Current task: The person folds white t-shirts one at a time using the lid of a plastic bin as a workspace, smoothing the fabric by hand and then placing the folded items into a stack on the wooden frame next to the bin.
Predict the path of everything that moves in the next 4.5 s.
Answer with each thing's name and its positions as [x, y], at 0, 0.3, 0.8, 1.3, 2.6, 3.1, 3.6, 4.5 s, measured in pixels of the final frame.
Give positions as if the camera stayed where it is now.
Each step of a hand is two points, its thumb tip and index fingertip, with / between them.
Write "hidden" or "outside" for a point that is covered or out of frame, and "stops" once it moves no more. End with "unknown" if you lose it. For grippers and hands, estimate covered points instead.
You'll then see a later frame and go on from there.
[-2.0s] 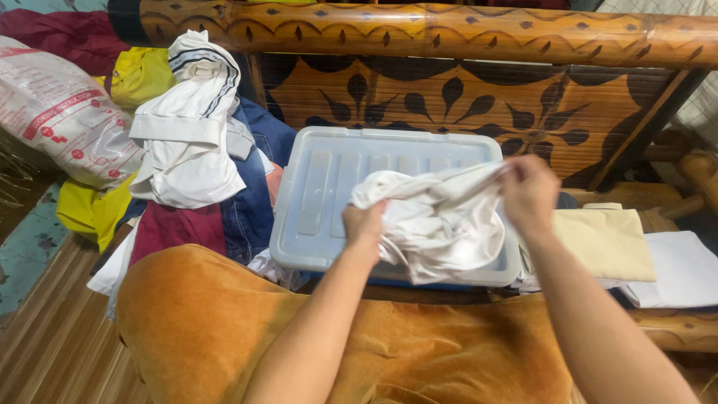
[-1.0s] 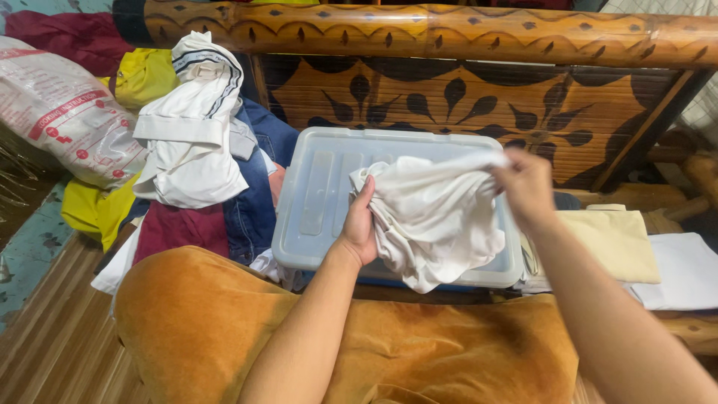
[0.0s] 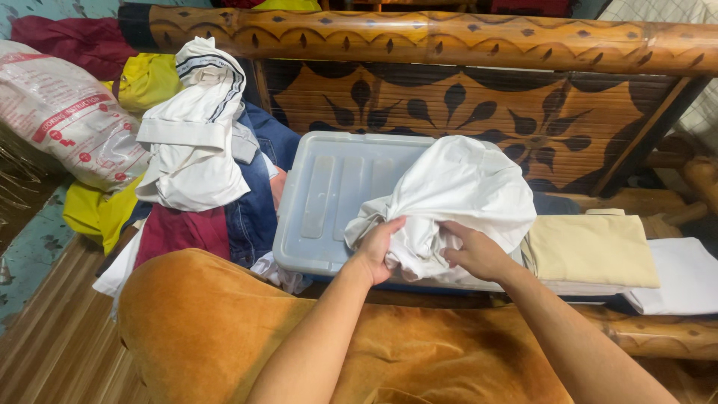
white t-shirt with faint lettering: [454, 204] [456, 194] [449, 198] [442, 200] [446, 204] [452, 208] [451, 199] [460, 187]
left hand: [404, 217]/[418, 220] [400, 210]/[425, 208] [418, 227]/[411, 196] [394, 200]/[399, 190] [422, 238]/[414, 214] [400, 231]/[384, 208] [410, 229]/[399, 204] [423, 135]/[422, 135]
right hand: [446, 254]/[438, 226] [450, 238]/[451, 203] [459, 220]/[455, 209] [471, 222]/[472, 217] [501, 159]/[497, 159] [483, 170]/[498, 129] [452, 222]/[455, 221] [426, 221]/[442, 198]

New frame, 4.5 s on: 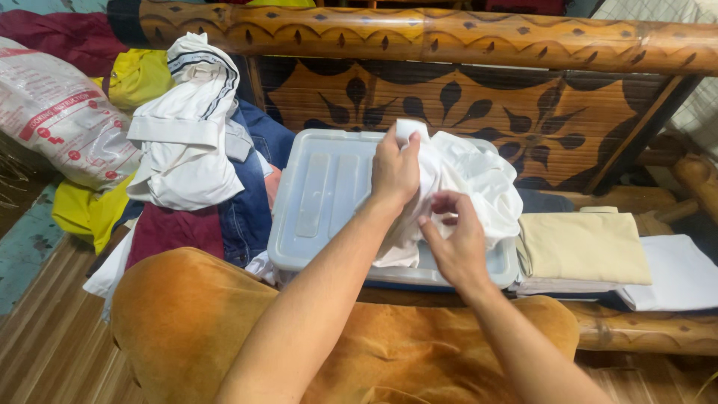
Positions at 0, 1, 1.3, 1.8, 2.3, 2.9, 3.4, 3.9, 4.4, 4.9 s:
white t-shirt with faint lettering: [454, 185] [418, 169] [420, 176] [415, 185] [441, 206] [431, 230] [436, 185] [405, 211] [399, 220] [401, 221]
left hand: [418, 134]/[417, 134] [304, 49]/[307, 64] [345, 119]/[338, 109] [374, 208]/[356, 199] [354, 186]/[368, 180] [376, 200]/[382, 203] [300, 115]/[308, 120] [304, 148]/[304, 144] [321, 203]/[304, 202] [314, 206]/[306, 206]
right hand: [421, 219]/[437, 197] [495, 170]/[496, 166] [523, 152]/[516, 150] [437, 215]/[451, 222] [501, 201]/[491, 165] [487, 230]/[474, 222] [562, 174]/[531, 167] [522, 177]/[515, 172] [491, 222]/[480, 218] [500, 226]/[482, 217]

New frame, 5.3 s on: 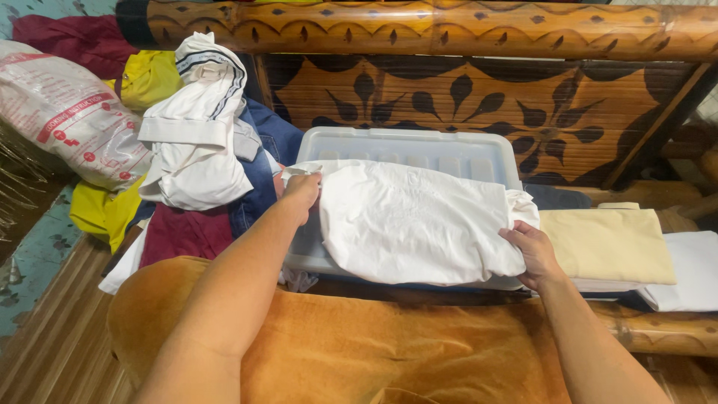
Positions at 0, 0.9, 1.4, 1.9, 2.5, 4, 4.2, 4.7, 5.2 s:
white t-shirt with faint lettering: [415, 221] [414, 221] [431, 159] [415, 213] [412, 235] [410, 237] [411, 237] [428, 182] [428, 165]
left hand: [317, 173]/[314, 178] [324, 191]/[323, 194] [267, 83]/[269, 85] [311, 126]/[309, 124] [408, 195]/[406, 204] [416, 203]/[411, 208] [414, 201]/[410, 205] [312, 104]/[313, 89] [289, 127]/[296, 110]
right hand: [503, 230]/[498, 226] [486, 240]/[485, 232] [607, 117]/[587, 112] [536, 155]/[523, 136] [414, 221]/[408, 186] [424, 212]/[424, 220] [431, 208]/[429, 215] [595, 110]/[588, 111] [587, 91]/[575, 95]

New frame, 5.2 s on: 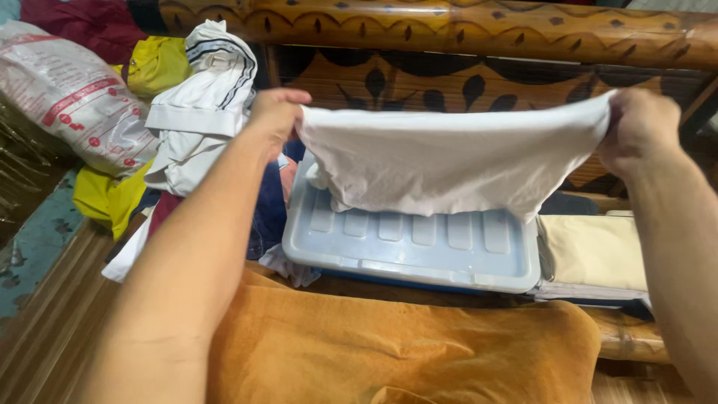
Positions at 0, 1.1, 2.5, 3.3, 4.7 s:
white t-shirt with faint lettering: [443, 159] [438, 130] [419, 167] [420, 205] [431, 200]
left hand: [303, 114]/[311, 97] [271, 34]/[265, 16] [309, 183]/[309, 171] [313, 232]/[306, 233] [338, 159]/[336, 148]
right hand: [614, 90]/[600, 94] [651, 92]/[656, 69] [528, 209]/[535, 194] [547, 251]/[549, 253] [516, 174]/[518, 165]

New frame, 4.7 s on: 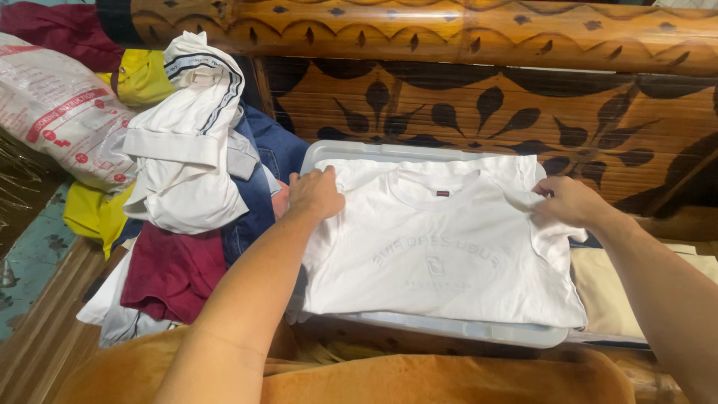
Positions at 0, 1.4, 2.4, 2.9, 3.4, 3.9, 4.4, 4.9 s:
white t-shirt with faint lettering: [438, 245] [427, 235] [418, 232] [416, 232] [426, 230] [422, 225] [424, 223] [418, 221]
left hand: [329, 200]/[329, 186] [347, 185]/[337, 176] [298, 210]/[286, 197] [292, 194]/[285, 187] [329, 175]/[330, 169] [327, 171]/[324, 170] [322, 170]/[316, 167] [315, 179]/[298, 176]
right hand: [536, 213]/[538, 201] [481, 173]/[496, 158] [404, 220]/[405, 194] [318, 228]/[324, 198] [361, 158]/[381, 151] [373, 161]/[381, 153] [373, 159]/[378, 146] [332, 197]/[335, 175]

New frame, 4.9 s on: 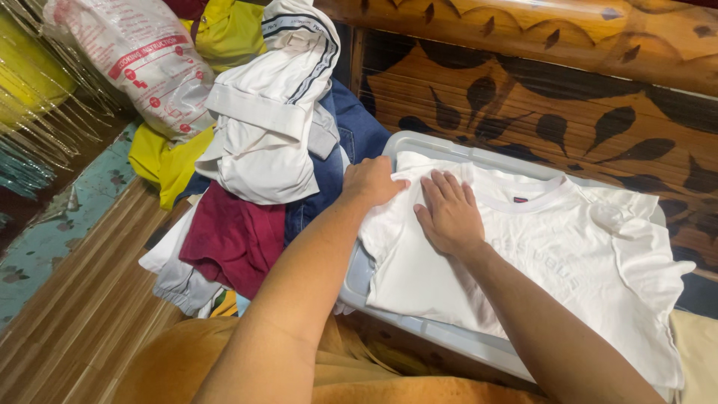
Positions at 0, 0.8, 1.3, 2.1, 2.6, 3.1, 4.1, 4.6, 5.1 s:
left hand: [405, 181]/[385, 172] [375, 185]/[372, 185] [346, 186]/[338, 179] [352, 182]/[362, 181] [358, 192]/[367, 175] [350, 187]/[360, 169] [338, 187]/[338, 179] [343, 189]/[344, 190] [404, 195]/[399, 171]
right hand: [420, 205]/[427, 181] [405, 213]/[428, 173] [405, 211]/[428, 171] [354, 222]/[356, 204] [373, 204]/[365, 199] [373, 240]/[359, 229] [368, 256]/[360, 250] [384, 227]/[394, 189] [437, 205]/[430, 193]

